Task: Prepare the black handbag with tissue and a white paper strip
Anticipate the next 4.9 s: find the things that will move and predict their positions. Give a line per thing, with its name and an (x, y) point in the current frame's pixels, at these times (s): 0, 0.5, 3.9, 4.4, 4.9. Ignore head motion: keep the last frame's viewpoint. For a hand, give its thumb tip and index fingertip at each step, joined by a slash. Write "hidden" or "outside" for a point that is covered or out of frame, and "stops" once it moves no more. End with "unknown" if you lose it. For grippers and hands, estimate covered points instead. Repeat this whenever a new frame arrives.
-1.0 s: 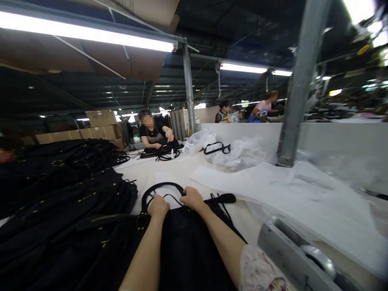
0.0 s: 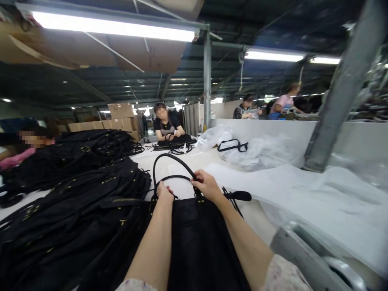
black handbag: (197, 244) (199, 243) (211, 226) (188, 242) (183, 240)
small white tissue tie: hidden hidden (298, 149) (197, 198) (185, 194)
left hand: (169, 173)/(169, 175) (194, 185)/(192, 184) (173, 181)/(176, 172) (170, 181)/(174, 173) (173, 190)/(175, 180)
right hand: (192, 182)/(192, 178) (194, 186)/(192, 178) (303, 147)/(291, 159) (201, 212)/(193, 199) (193, 209)/(183, 196)

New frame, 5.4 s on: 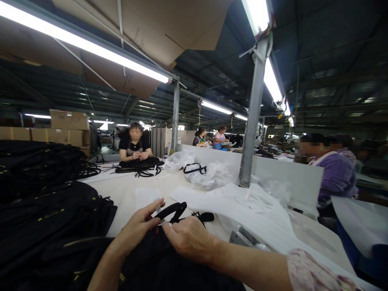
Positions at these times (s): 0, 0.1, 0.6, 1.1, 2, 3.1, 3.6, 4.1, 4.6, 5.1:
black handbag: (164, 265) (165, 265) (178, 258) (178, 260) (178, 255) (175, 260) (170, 263) (172, 290) outside outside
small white tissue tie: (160, 217) (165, 225) (167, 209) (163, 205) (163, 208) (159, 177) (157, 162) (149, 204) stops
left hand: (162, 220)/(164, 199) (162, 220)/(167, 201) (162, 204)/(152, 184) (161, 204)/(164, 194) (158, 209)/(164, 204) (152, 201)/(153, 187) (149, 234)/(155, 225) (139, 233)/(147, 231) outside unknown
right hand: (169, 233)/(166, 231) (172, 232)/(172, 236) (167, 205)/(169, 211) (166, 207)/(167, 212) (160, 204)/(165, 201) (161, 162)/(162, 164) (160, 147)/(158, 148) (164, 280)/(155, 267) outside unknown

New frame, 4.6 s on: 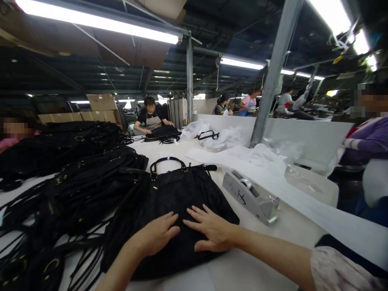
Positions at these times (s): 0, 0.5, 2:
left hand: (177, 230)/(180, 218) (157, 275)/(162, 241) (169, 213)/(168, 209)
right hand: (195, 256)/(182, 222) (204, 269)/(200, 242) (186, 213)/(189, 206)

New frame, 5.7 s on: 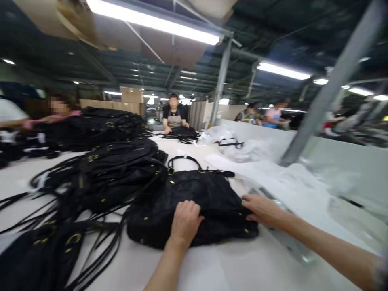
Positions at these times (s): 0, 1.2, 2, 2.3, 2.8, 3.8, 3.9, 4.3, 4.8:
black handbag: (194, 202) (197, 201) (198, 198) (197, 199) (197, 198) (197, 202) (196, 203) (198, 204) (201, 198)
left hand: (205, 215)/(202, 215) (171, 199)/(166, 208) (177, 206)/(176, 210) (176, 203)/(171, 207) (181, 208)/(192, 199) (172, 229)/(186, 222) (173, 233)/(186, 222) (177, 231)/(187, 219) (215, 241)/(227, 223)
right hand: (240, 210)/(239, 202) (195, 220)/(198, 211) (196, 216)/(198, 209) (196, 214)/(197, 210) (195, 215)/(196, 210) (223, 245)/(211, 239) (224, 249)/(211, 241) (229, 235)/(218, 233) (232, 238)/(225, 237)

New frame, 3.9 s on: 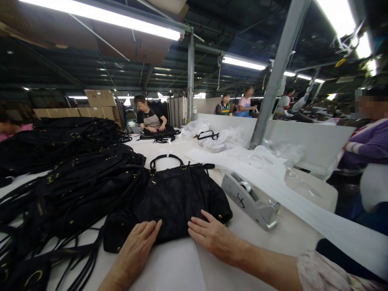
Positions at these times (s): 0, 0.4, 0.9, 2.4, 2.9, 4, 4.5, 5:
black handbag: (171, 202) (174, 202) (178, 194) (167, 200) (176, 194) hidden hidden (173, 201)
left hand: (151, 238)/(162, 223) (156, 235)/(165, 220) (192, 233)/(199, 214) (188, 242)/(201, 218) (195, 243)/(199, 222) unknown
right hand: (198, 238)/(187, 234) (200, 224)/(192, 225) (204, 226)/(199, 227) (195, 216)/(194, 193) (167, 193)/(160, 188) unknown

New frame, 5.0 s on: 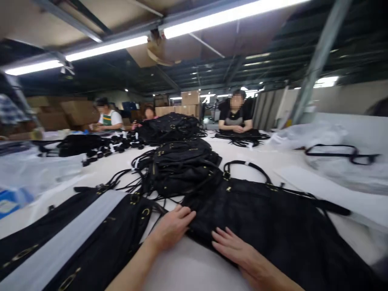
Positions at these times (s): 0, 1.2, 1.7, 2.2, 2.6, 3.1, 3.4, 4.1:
black handbag: (267, 226) (271, 214) (260, 191) stops
wide white paper strip: (246, 172) (246, 172) (246, 172) (243, 168) (244, 166) (247, 201) (249, 205) (251, 210)
left hand: (190, 223)/(199, 217) (244, 209)/(249, 202) (258, 220)/(270, 212) (264, 225)/(268, 213) (256, 217)/(265, 212) (231, 203)/(236, 198) (231, 212)/(239, 216) (227, 223)/(238, 226)

